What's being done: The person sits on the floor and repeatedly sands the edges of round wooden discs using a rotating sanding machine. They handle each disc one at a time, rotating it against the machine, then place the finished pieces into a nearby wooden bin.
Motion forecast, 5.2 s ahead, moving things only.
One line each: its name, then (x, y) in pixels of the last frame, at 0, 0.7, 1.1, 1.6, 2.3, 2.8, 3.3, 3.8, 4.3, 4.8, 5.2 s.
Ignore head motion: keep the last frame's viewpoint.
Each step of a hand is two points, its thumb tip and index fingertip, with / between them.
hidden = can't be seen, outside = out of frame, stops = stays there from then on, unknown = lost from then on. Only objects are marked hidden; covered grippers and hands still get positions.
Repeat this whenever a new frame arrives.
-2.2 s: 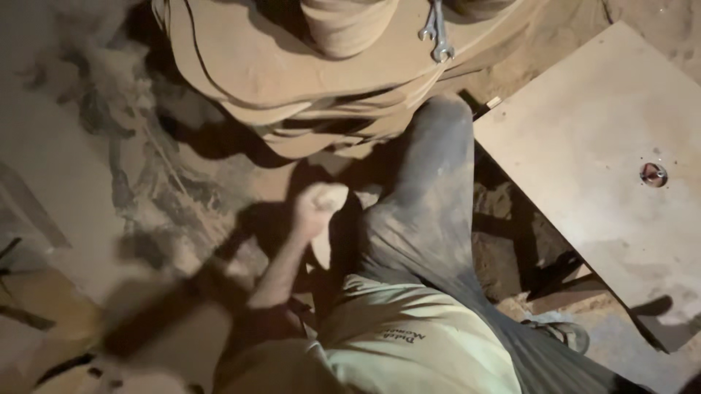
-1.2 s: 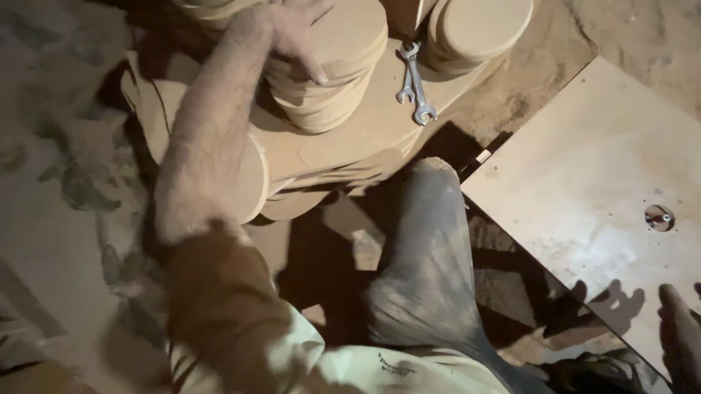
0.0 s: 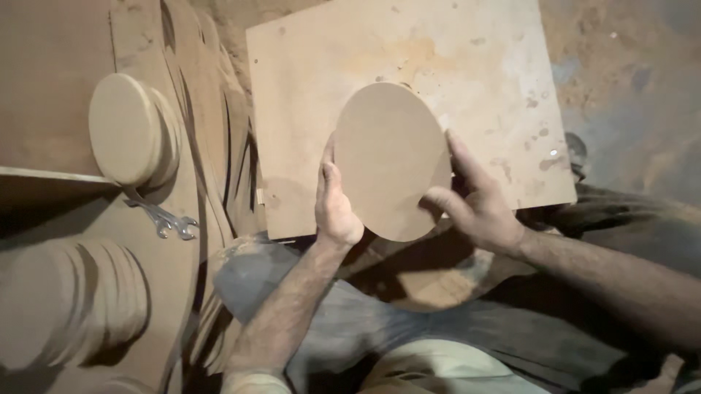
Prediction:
oval wooden disc: (392, 161) (408, 156) (414, 172) (412, 186) (407, 160) (406, 158) (411, 158) (396, 176) (387, 171) (381, 170) (380, 162)
left hand: (328, 165)/(344, 135) (361, 191)/(350, 147) (378, 189)/(370, 150) (365, 166)/(352, 139) (337, 162)/(349, 149) (337, 174)/(341, 141) (371, 184)/(345, 133) (360, 178)/(336, 148) (375, 223)/(374, 155) (368, 217)/(370, 152) (363, 192)/(365, 144)
right hand: (429, 194)/(446, 132) (445, 172)/(441, 137) (436, 182)/(423, 160) (426, 205)/(400, 198) (466, 157)/(438, 142) (477, 156)/(458, 138) (477, 173)/(448, 156) (432, 197)/(444, 167) (414, 228)/(418, 172) (406, 227)/(415, 175) (399, 211)/(429, 163)

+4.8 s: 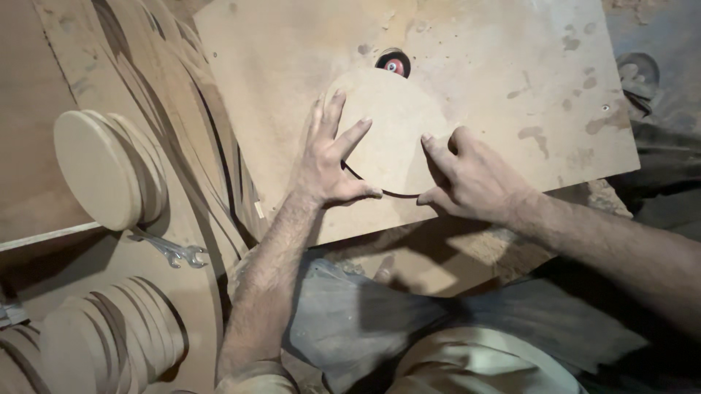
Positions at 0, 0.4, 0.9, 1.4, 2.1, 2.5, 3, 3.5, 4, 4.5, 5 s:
oval wooden disc: (388, 131) (388, 124) (339, 190) (342, 192) (378, 166) (384, 148) (382, 139) (373, 131) (367, 142) (333, 185) (328, 184)
left hand: (379, 197)/(367, 120) (369, 169)/(360, 109) (274, 171)/(308, 122) (278, 184)/(295, 117) (372, 188)/(354, 129) (373, 165)/(360, 110) (374, 157)/(359, 106) (370, 144)/(344, 100) (331, 134)/(301, 103) (252, 166)/(288, 128) (253, 168)/(287, 123)
right hand: (424, 205)/(429, 138) (413, 188)/(444, 121) (376, 257)/(351, 220) (377, 269)/(349, 229) (408, 199)/(417, 144) (412, 218)/(412, 160) (404, 216)/(415, 156) (406, 191)/(414, 133) (393, 188)/(413, 117) (384, 263)/(354, 239) (400, 253)/(358, 243)

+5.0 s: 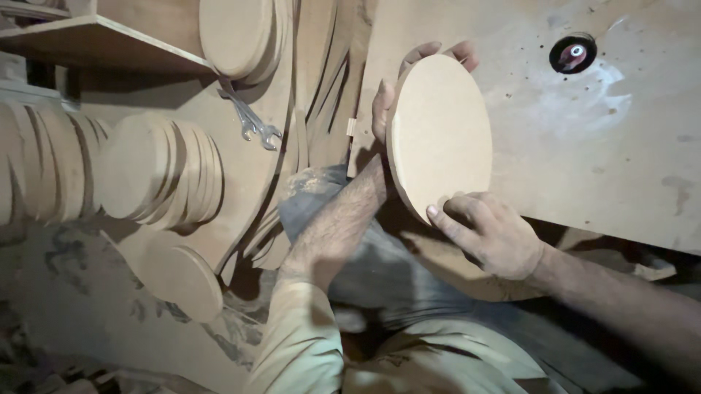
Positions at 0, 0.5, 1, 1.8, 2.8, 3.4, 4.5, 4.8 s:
oval wooden disc: (440, 139) (442, 140) (446, 140) (504, 118) (508, 110) (511, 101) (507, 113) (503, 106)
left hand: (381, 84)/(436, 57) (384, 83)/(437, 57) (409, 75)/(437, 53) (459, 181)/(500, 102) (481, 172)/(497, 86) (463, 146)/(500, 66) (492, 167)/(478, 85) (493, 165)/(472, 87)
right hand: (463, 239)/(433, 210) (463, 235)/(432, 210) (473, 233)/(463, 182) (507, 199)/(545, 147) (528, 197)/(546, 136) (499, 92)/(506, 83) (476, 96)/(483, 84) (477, 84)/(488, 67)

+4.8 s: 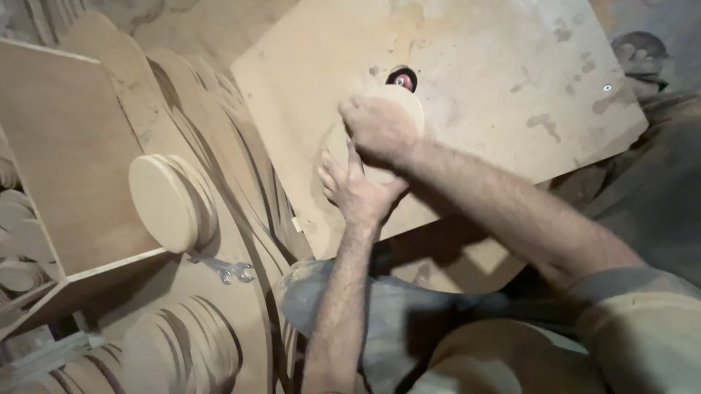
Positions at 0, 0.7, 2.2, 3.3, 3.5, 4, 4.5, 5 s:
left hand: (407, 175)/(349, 136) (401, 194)/(362, 137) (416, 197)/(386, 145) (418, 155)/(365, 123) (415, 163)/(365, 129) (366, 183)/(361, 109) (385, 187)/(359, 135) (401, 190)/(341, 136)
right hand: (348, 133)/(346, 118) (344, 130)/(344, 118) (337, 125)/(336, 121) (341, 104)/(341, 103) (338, 108)/(339, 106) (339, 122)/(336, 100) (330, 129)/(334, 124) (332, 133)/(336, 130)

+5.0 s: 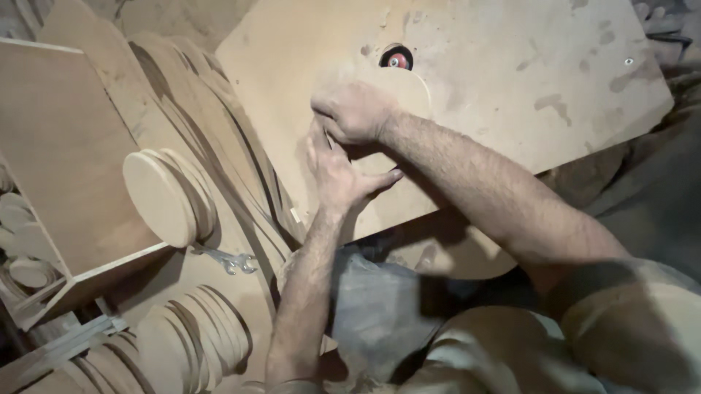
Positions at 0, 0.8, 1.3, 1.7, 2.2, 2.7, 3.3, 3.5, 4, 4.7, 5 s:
oval wooden disc: (375, 118) (375, 118) (371, 117) (377, 117) (379, 127) (361, 104) (344, 77) (355, 136) (361, 199) (398, 161) (400, 152)
left hand: (397, 174)/(332, 119) (380, 179)/(345, 119) (409, 169)/(355, 134) (402, 163)/(365, 145) (400, 161)/(375, 131) (381, 134)/(331, 116) (365, 105)/(319, 90) (355, 159)/(325, 136) (321, 184)/(314, 167) (323, 240)/(327, 185) (323, 226)/(308, 176)
right hand: (322, 117)/(327, 113) (324, 119)/(332, 118) (324, 124)/(329, 120) (332, 110)/(337, 112) (328, 117)/(333, 116) (311, 95)/(314, 93) (297, 71)/(299, 68) (316, 148)/(314, 135) (421, 211)/(391, 195) (497, 97)/(459, 70) (504, 81)/(455, 63)

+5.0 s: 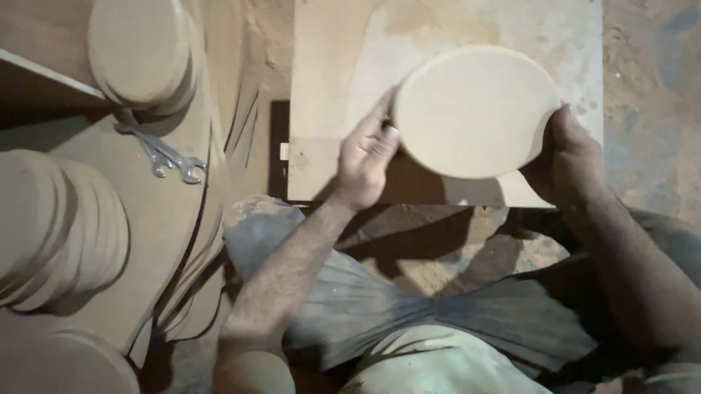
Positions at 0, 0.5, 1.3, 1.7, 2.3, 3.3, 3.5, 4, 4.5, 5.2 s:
oval wooden disc: (478, 112) (412, 152) (418, 134) (427, 126) (440, 107) (377, 145) (358, 150) (340, 150) (340, 150) (328, 147)
oval wooden disc: (68, 366) (68, 366) (68, 366) (68, 366) (68, 366) (68, 366) (68, 366) (64, 372) outside (452, 213)
left hand: (391, 131)/(394, 89) (331, 134)/(338, 116) (334, 136)/(339, 115) (346, 136)/(342, 106) (364, 137)/(350, 88) (327, 129)/(314, 112) (248, 189)/(231, 173) (157, 331)/(101, 334) (97, 375)/(66, 372) (327, 204)/(327, 202)
right hand: (565, 100)/(524, 86) (503, 147)/(474, 142) (510, 135)/(483, 136) (513, 130)/(486, 123) (533, 119)/(507, 97) (421, 170)/(423, 136) (397, 194)/(403, 152) (382, 229)/(379, 182) (383, 248)/(378, 223) (480, 191)/(472, 187)

